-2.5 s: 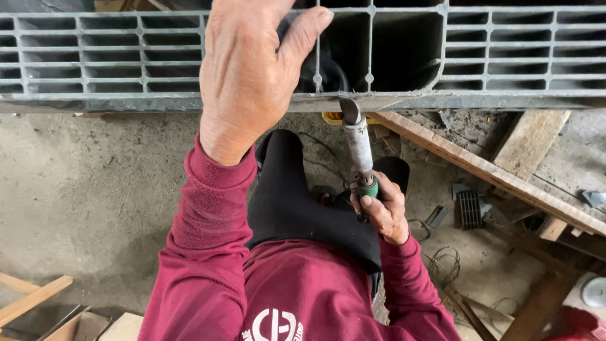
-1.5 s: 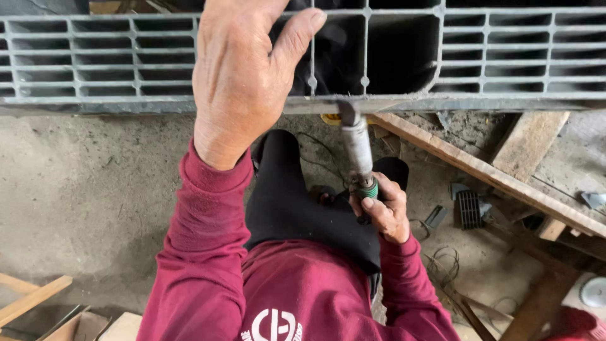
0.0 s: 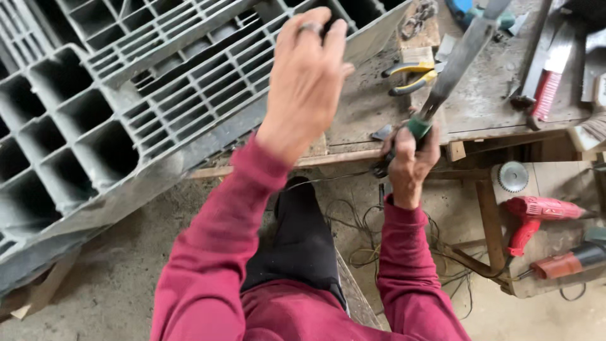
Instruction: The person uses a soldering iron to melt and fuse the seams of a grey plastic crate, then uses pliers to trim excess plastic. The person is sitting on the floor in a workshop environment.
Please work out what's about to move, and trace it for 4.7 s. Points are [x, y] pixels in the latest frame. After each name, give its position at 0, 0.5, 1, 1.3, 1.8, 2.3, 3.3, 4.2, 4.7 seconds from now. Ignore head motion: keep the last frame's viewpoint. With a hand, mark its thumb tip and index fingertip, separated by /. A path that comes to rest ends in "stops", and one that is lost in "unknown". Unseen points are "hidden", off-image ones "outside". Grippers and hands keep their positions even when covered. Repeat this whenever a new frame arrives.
grey plastic pallet crate: [142, 104] [174, 38] [234, 16] [176, 62] [182, 70] [169, 87] [120, 156] [109, 247] [102, 245]
green-handled soldering iron: [443, 87] [516, 44] [518, 33] [507, 40] [521, 46] [498, 121] stops
left hand: [351, 66]/[341, 19] [362, 20]/[340, 7] [353, 13]/[332, 8] [345, 10]/[327, 0] [311, 100]/[297, 84] [269, 121]/[253, 108] [101, 209]/[82, 201] [153, 326]/outside [150, 308]/outside
right hand: [405, 130]/[411, 110] [486, 75]/[520, 55] [504, 47]/[534, 32] [495, 58]/[507, 52] [507, 68]/[544, 48] [342, 23]/[344, 3] [261, 135]/[273, 100] [149, 209]/[155, 208] [130, 219]/[150, 215]

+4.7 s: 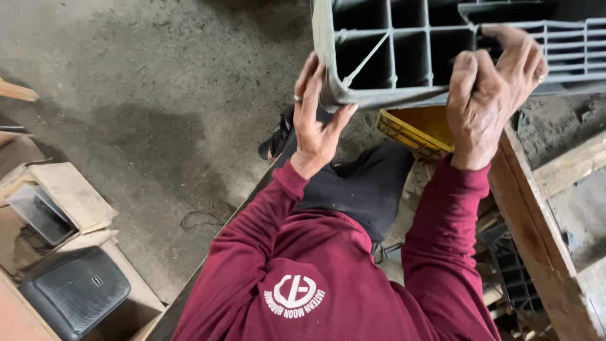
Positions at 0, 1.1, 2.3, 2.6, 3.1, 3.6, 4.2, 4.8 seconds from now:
grey plastic pallet crate: [445, 43] [459, 36] outside outside outside outside outside [568, 56]
left hand: [356, 107]/[321, 67] [345, 93]/[353, 62] outside outside [538, 112]/[537, 84] [469, 61]/[457, 42] [582, 89]/outside [452, 130]/[539, 97]
right hand: [468, 60]/[463, 76] [366, 99]/[380, 79] outside outside [533, 117]/[561, 87] [559, 115]/outside outside [506, 134]/[555, 115]

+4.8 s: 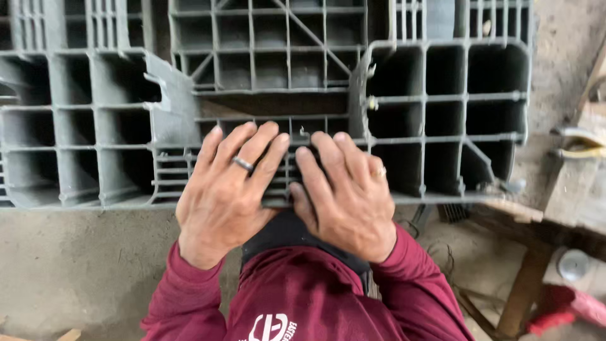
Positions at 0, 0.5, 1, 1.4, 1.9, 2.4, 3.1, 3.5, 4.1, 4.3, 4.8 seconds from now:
grey plastic pallet crate: [265, 95] [258, 84] [274, 73] [254, 80] [235, 141] [165, 180] [128, 184] [92, 182] [110, 178] [122, 177] [130, 181]
left hand: [271, 207]/[283, 142] [407, 192]/[427, 138] [424, 174]/[411, 138] [394, 128]/[355, 103] [270, 224]/[261, 219] [74, 309]/[107, 286] [62, 210]/[59, 215] [257, 202]/[215, 140] [255, 154]/[223, 108] [251, 150]/[223, 107] [230, 147]/[223, 117]
right hand: [297, 184]/[302, 149] [492, 180]/[498, 151] [483, 67]/[491, 9] [456, 53]/[451, 17] [389, 167]/[389, 117] [290, 229]/[314, 168] [246, 228]/[264, 144] [262, 179]/[280, 124] [284, 177]/[277, 139] [313, 118]/[264, 102] [273, 135]/[246, 111]

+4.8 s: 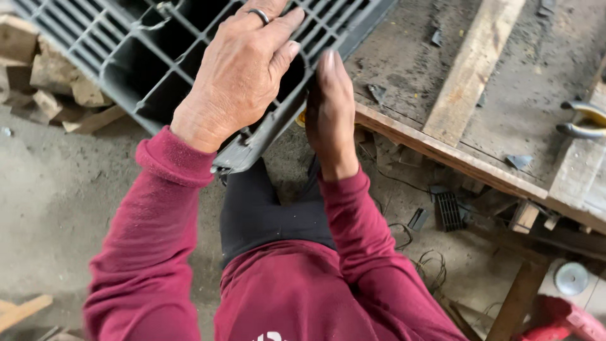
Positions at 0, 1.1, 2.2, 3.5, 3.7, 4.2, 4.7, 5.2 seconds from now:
grey plastic pallet crate: [189, 52] [251, 78] [247, 85] [238, 79] [228, 80] [172, 77] [292, 30] [292, 30]
left hand: [299, 41]/[304, 4] [261, 140]/[249, 133] [272, 127]/[258, 131] [264, 139]/[256, 119] [257, 141]/[250, 121] [223, 145]/[218, 127] [375, 215]/[391, 199] outside
right hand: [338, 55]/[315, 31] [288, 120]/[281, 107] [277, 119]/[272, 105] [263, 126]/[274, 101] [284, 122]/[278, 101] [249, 132]/[246, 111] [359, 193]/[373, 171] outside

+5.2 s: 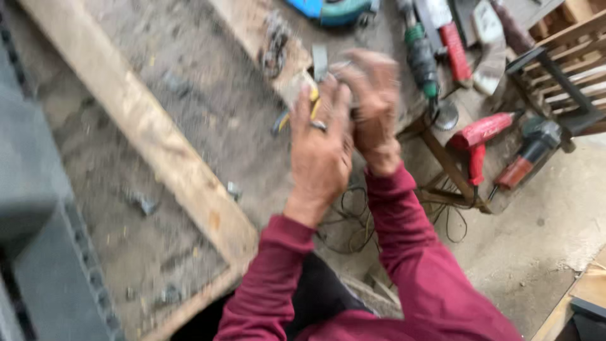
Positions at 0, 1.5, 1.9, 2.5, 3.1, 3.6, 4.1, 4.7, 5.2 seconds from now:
grey plastic pallet crate: [43, 227] [43, 227] outside outside outside outside outside outside outside
green-handled soldering iron: [417, 40] [280, 262] [265, 273] stops
left hand: [348, 127]/[343, 91] outside outside outside outside outside outside outside outside
right hand: [339, 88]/[342, 71] outside outside outside outside outside outside outside outside

